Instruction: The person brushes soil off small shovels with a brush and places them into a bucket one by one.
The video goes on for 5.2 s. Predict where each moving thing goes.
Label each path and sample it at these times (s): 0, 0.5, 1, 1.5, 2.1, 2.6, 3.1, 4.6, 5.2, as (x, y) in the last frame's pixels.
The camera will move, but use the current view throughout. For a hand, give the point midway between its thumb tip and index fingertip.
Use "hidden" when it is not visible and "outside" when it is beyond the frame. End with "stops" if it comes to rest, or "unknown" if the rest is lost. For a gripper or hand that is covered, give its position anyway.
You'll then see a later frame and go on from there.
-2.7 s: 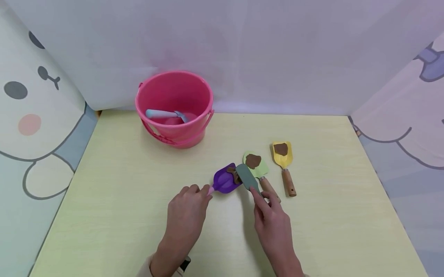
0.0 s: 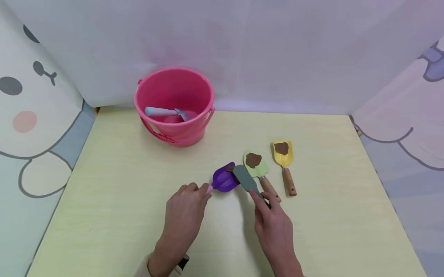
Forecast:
dark green brush: (253, 188) (261, 186) (261, 185) (245, 191) (253, 188) (266, 181) (249, 186) (263, 183) (260, 179)
right hand: (255, 202) (263, 201) (263, 201) (248, 205) (256, 202) (267, 194) (254, 198) (266, 194) (263, 191)

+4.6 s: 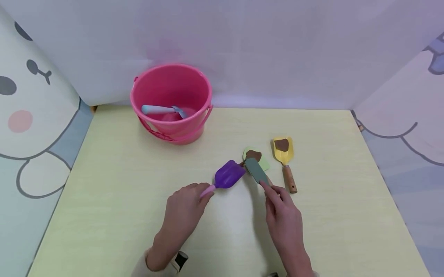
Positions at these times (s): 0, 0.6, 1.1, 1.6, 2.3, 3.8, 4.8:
dark green brush: (263, 181) (260, 178) (246, 185) (247, 184) (246, 185) (246, 190) (243, 188)
right hand: (266, 193) (262, 190) (252, 198) (254, 198) (250, 199) (252, 203) (248, 201)

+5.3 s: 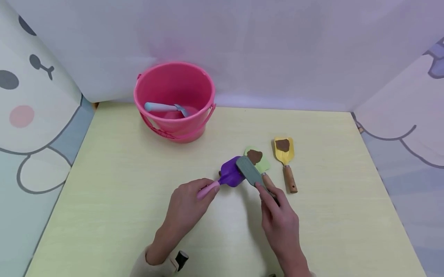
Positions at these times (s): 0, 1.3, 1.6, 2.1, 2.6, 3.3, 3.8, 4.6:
purple shovel with pink handle: (223, 180) (221, 179) (222, 178) (221, 178) (221, 179) (213, 173) (174, 132) (177, 95)
dark green brush: (257, 182) (253, 182) (251, 183) (252, 182) (260, 178) (267, 175) (271, 179) (278, 182)
left hand: (217, 190) (216, 190) (217, 188) (217, 188) (217, 190) (207, 183) (169, 138) (172, 99)
right hand: (261, 194) (258, 196) (255, 196) (257, 196) (264, 191) (272, 189) (277, 192) (283, 195)

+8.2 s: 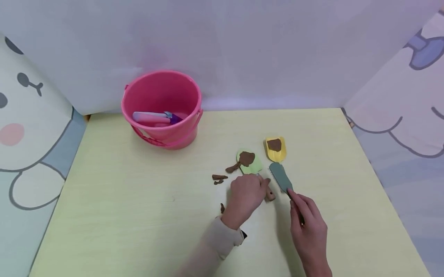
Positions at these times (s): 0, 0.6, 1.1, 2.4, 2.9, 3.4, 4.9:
dark green brush: (287, 187) (285, 187) (281, 185) (262, 182) (255, 183) stops
light green shovel with wooden handle: (255, 172) (255, 172) (250, 170) (234, 172) (225, 175) (220, 177) (219, 180)
left hand: (267, 191) (253, 191) (246, 184) (227, 180) (218, 184) (213, 188) (213, 191)
right hand: (293, 201) (291, 200) (287, 198) (268, 195) (262, 196) stops

